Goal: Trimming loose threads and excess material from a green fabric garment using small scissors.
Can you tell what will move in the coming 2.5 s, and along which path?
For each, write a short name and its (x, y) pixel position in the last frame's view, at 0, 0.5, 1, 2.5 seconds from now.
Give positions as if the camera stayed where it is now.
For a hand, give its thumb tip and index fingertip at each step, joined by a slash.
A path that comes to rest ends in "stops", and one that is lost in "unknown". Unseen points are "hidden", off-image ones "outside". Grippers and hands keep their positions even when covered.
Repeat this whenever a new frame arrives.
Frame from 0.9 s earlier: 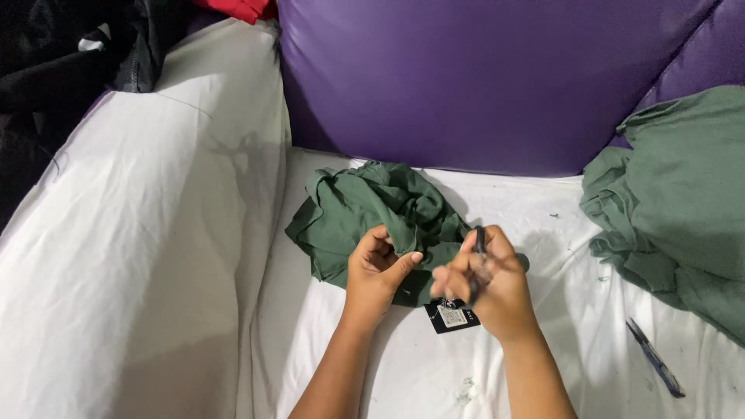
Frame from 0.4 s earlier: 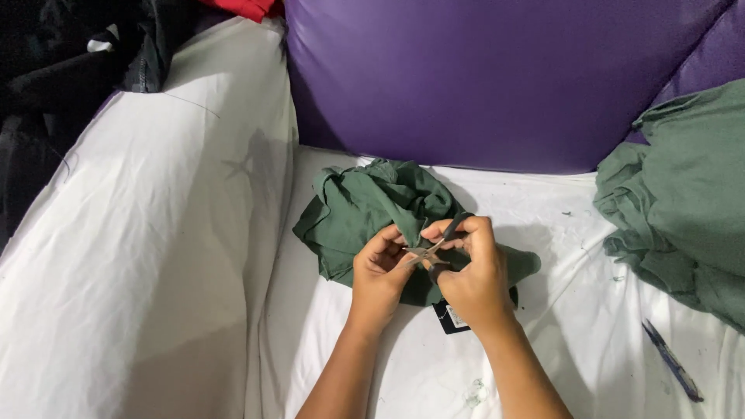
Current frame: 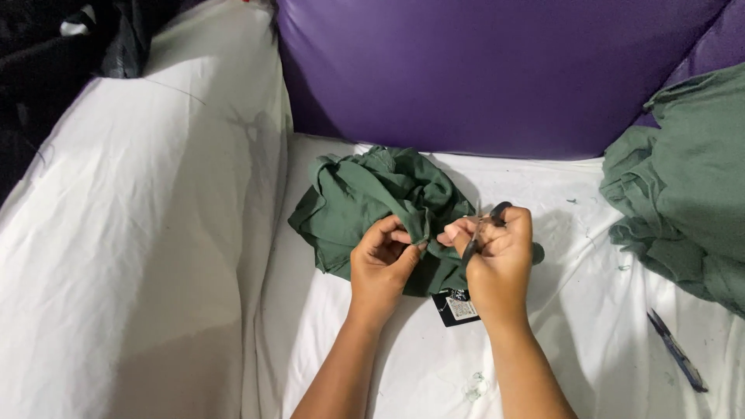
dark green garment with tag: (393, 219) (392, 220) (416, 239) (421, 222)
small black-handled scissors: (480, 223) (503, 252) (566, 247) (473, 268)
left hand: (426, 247)/(411, 221) (430, 251)/(412, 218) (329, 218)/(289, 194) (447, 265)/(450, 260)
right hand: (451, 232)/(480, 219) (468, 247)/(498, 233) (528, 261)/(548, 239) (466, 284)/(492, 252)

